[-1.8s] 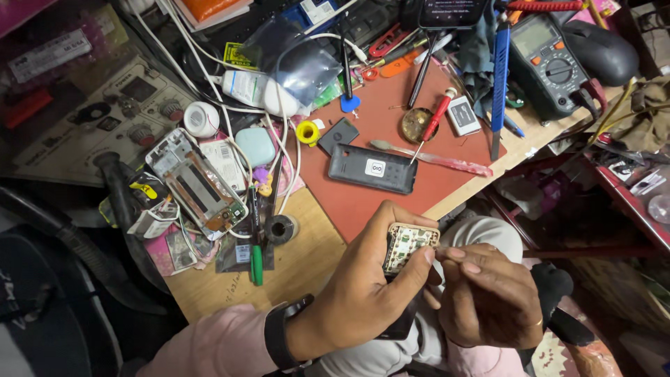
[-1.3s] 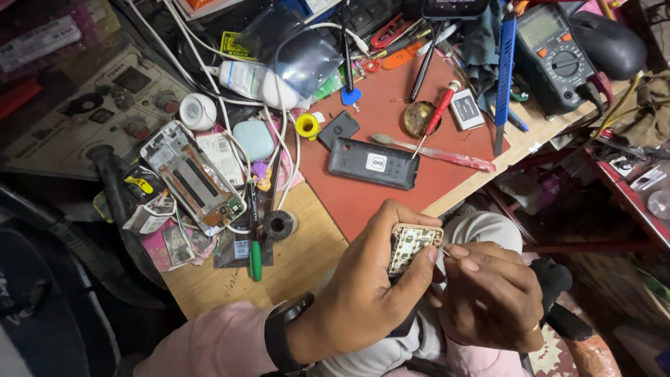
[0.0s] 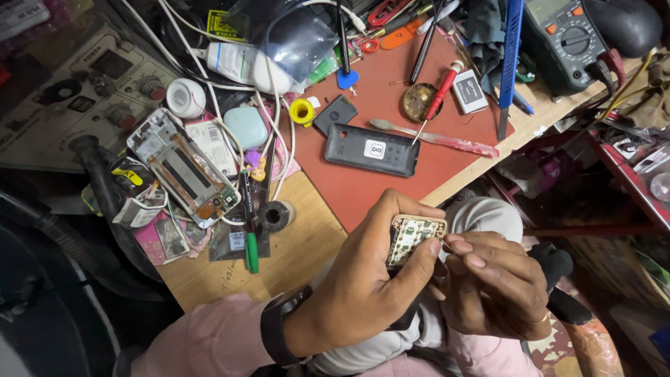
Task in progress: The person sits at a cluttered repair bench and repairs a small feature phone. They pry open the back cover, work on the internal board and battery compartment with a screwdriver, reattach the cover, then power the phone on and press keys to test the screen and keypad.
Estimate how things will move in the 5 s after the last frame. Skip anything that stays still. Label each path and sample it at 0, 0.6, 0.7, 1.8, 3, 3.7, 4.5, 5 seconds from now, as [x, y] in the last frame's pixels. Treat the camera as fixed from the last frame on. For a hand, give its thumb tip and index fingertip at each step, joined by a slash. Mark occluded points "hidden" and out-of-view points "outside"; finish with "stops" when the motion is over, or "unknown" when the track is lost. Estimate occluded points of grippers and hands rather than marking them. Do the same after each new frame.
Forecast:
gold feature phone: [410, 264] [410, 265] [409, 264] [416, 256] [379, 241] [353, 215] [327, 186] [384, 203]
blue utility knife: [509, 61] [509, 61] [509, 61] [509, 61] [551, 104] [460, 82] stops
metal tweezers: [444, 251] [445, 252] hidden hidden [490, 96] stops
left hand: [438, 246]/[435, 222] [435, 248]/[431, 224] [435, 245]/[434, 224] [442, 237]/[440, 219] [391, 212]/[393, 190] [371, 201]/[364, 171] [341, 175]/[332, 151] [396, 199]/[387, 168]
right hand: [454, 254]/[480, 260] [475, 257]/[503, 255] [513, 218]/[545, 214] [501, 69]/[504, 49] [529, 159]/[541, 126] [474, 121]/[482, 93] [489, 216]/[502, 188] [409, 195]/[411, 160]

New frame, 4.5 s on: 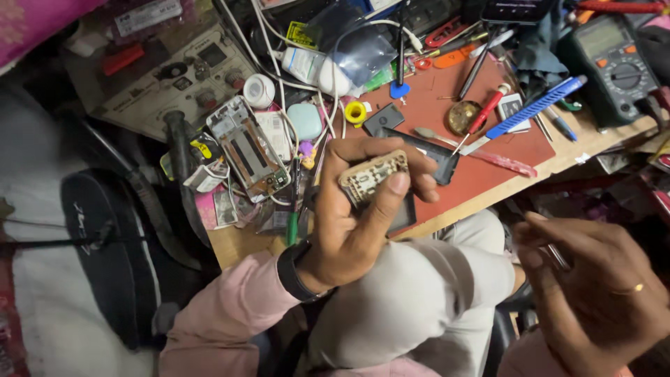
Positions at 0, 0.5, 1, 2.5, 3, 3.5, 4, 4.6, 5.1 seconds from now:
gold feature phone: [382, 192] [426, 217] [420, 226] [462, 215] [411, 232] [395, 200] [426, 196] [405, 181] [394, 184]
grey and white phone battery: [513, 112] [513, 112] [513, 112] [513, 112] [513, 112] [513, 112] hidden hidden [505, 170]
left hand: [397, 184]/[392, 162] [440, 216]/[435, 186] [433, 225]/[431, 195] [442, 235]/[420, 169] [373, 201]/[439, 201] [371, 173]/[424, 176] [433, 219]/[426, 161] [416, 201]/[412, 152] [449, 216]/[429, 146]
right hand: [531, 247]/[549, 222] [453, 215]/[459, 182] [448, 225]/[453, 203] [510, 236]/[531, 235] [430, 288]/[442, 278] [570, 151]/[573, 141] [514, 118]/[541, 109] [504, 86]/[528, 71] [481, 183]/[492, 154]

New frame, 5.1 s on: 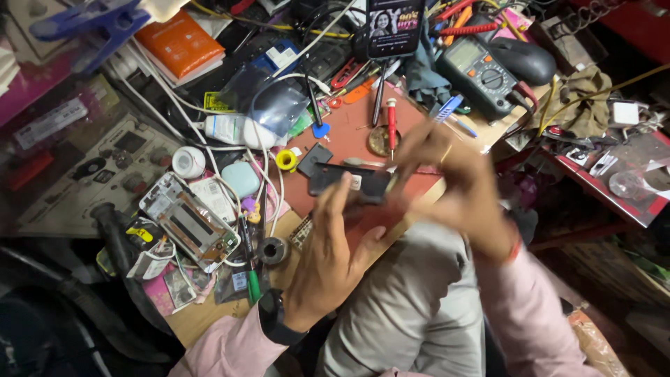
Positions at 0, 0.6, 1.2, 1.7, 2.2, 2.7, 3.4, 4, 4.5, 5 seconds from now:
grey and white phone battery: [394, 186] [382, 230] [381, 230] [380, 231] [388, 235] [397, 251] [414, 285] [423, 235] [397, 215] [396, 220]
red multimeter probe: hidden hidden hidden hidden [664, 307] [549, 239] [480, 268] [415, 205] [380, 189] [364, 209]
black multimeter probe: hidden hidden hidden hidden hidden [508, 253] [495, 286] [459, 233] [423, 211] [427, 219]
left hand: [382, 232]/[344, 176] [375, 238]/[379, 223] [382, 236]/[380, 224] [381, 235]/[381, 224] [386, 242]/[384, 231] [401, 260]/[399, 245] [429, 294]/[434, 279] [419, 252]/[418, 222] [379, 213]/[381, 198] [381, 217]/[364, 205]
right hand: [395, 196]/[394, 170] [471, 104]/[471, 74] [480, 138]/[511, 109] [515, 243]/[521, 236] [618, 295]/[632, 308] [549, 241]/[538, 243] [438, 255]/[448, 239] [421, 243]/[433, 237] [415, 222]/[408, 204] [416, 229]/[402, 207]

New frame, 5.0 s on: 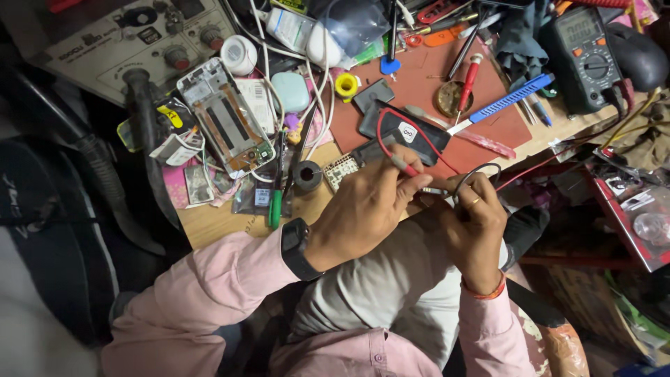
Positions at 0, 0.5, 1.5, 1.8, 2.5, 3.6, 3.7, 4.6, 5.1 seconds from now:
gold feature phone: [354, 165] [354, 165] [354, 165] [354, 165] [354, 165] [354, 165] [354, 165] [376, 160] [385, 171]
grey and white phone battery: [433, 192] [434, 197] [437, 200] hidden hidden [473, 255] [477, 259] [488, 185] [557, 163]
red multimeter probe: [408, 170] [405, 179] [404, 188] [398, 191] [388, 185] [503, 258] [506, 266] [505, 190] hidden
black multimeter probe: [459, 201] [470, 210] [479, 218] [467, 216] [459, 212] [516, 280] [527, 288] [516, 199] [582, 197]
left hand: [424, 183]/[410, 165] [421, 194]/[408, 186] [422, 200]/[407, 190] [417, 200]/[407, 189] [411, 193]/[404, 182] [437, 277]/[462, 274] [434, 277]/[460, 279] [376, 180]/[376, 138] [389, 181]/[386, 137]
right hand: [442, 207]/[438, 181] [455, 206]/[456, 195] [445, 212]/[490, 209] [438, 211]/[475, 207] [430, 208]/[460, 199] [490, 258]/[492, 239] [493, 263]/[494, 244] [485, 167]/[484, 168] [562, 165]/[555, 164]

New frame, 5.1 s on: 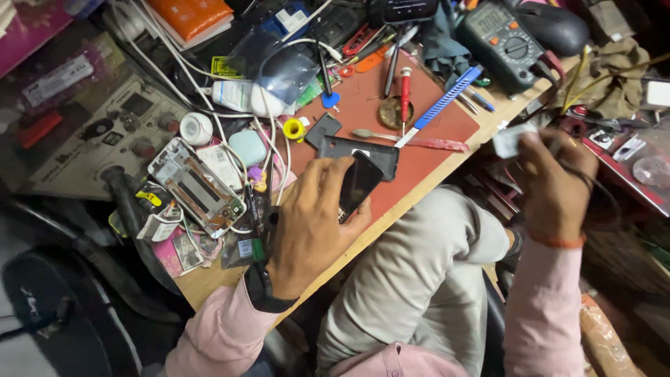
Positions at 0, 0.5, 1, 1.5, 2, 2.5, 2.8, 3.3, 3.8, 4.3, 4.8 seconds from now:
gold feature phone: [353, 191] [358, 184] [410, 216] [387, 208] [442, 242] [400, 214] [374, 193] [362, 206] [357, 208] [353, 215] [356, 222]
grey and white phone battery: [513, 140] [417, 77] stops
black phone battery: [322, 130] [322, 130] [322, 130] [322, 130] [322, 130] [344, 105] [418, 125] [423, 194] [418, 216] [416, 224] [425, 233]
left hand: [363, 198]/[347, 160] [369, 195]/[352, 166] [409, 221]/[412, 202] [368, 189]/[403, 182] [429, 258]/[436, 231] [394, 207]/[417, 165] [401, 206]/[393, 166] [409, 218]/[376, 173] [398, 216]/[364, 182] [389, 226]/[354, 189] [390, 232]/[353, 194]
right hand: [531, 137]/[524, 137] [542, 131]/[526, 128] [535, 149]/[544, 132] [442, 223]/[440, 209] [354, 130]/[365, 104] [341, 109]/[367, 52] [468, 112]/[423, 109] [457, 173]/[429, 180] [443, 226]/[452, 209] [430, 234]/[445, 224] [421, 238]/[442, 220]

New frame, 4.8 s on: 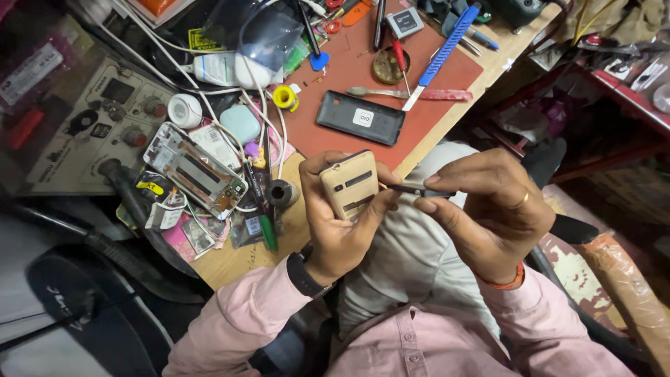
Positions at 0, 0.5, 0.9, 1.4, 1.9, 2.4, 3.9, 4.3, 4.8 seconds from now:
gold feature phone: [352, 188] [344, 187] [386, 202] [390, 197] [394, 191] [392, 189] [387, 183] [388, 187] [381, 183]
black phone battery: [421, 191] [413, 184] [444, 206] [477, 164] [390, 219] [383, 213] [379, 207] [379, 210] [374, 206]
left hand: [390, 195]/[347, 159] [385, 193]/[340, 157] [412, 207]/[403, 164] [378, 165]/[402, 162] [368, 165]/[404, 157] [365, 163]/[401, 154] [360, 153]/[398, 145] [362, 159]/[396, 156] [356, 155]/[387, 148]
right hand: [421, 197]/[442, 176] [441, 191]/[436, 168] [450, 187]/[444, 181] [495, 165]/[473, 154] [419, 221]/[407, 201] [406, 209]/[400, 187] [392, 215]/[400, 183] [390, 219]/[399, 190] [412, 201]/[415, 171]

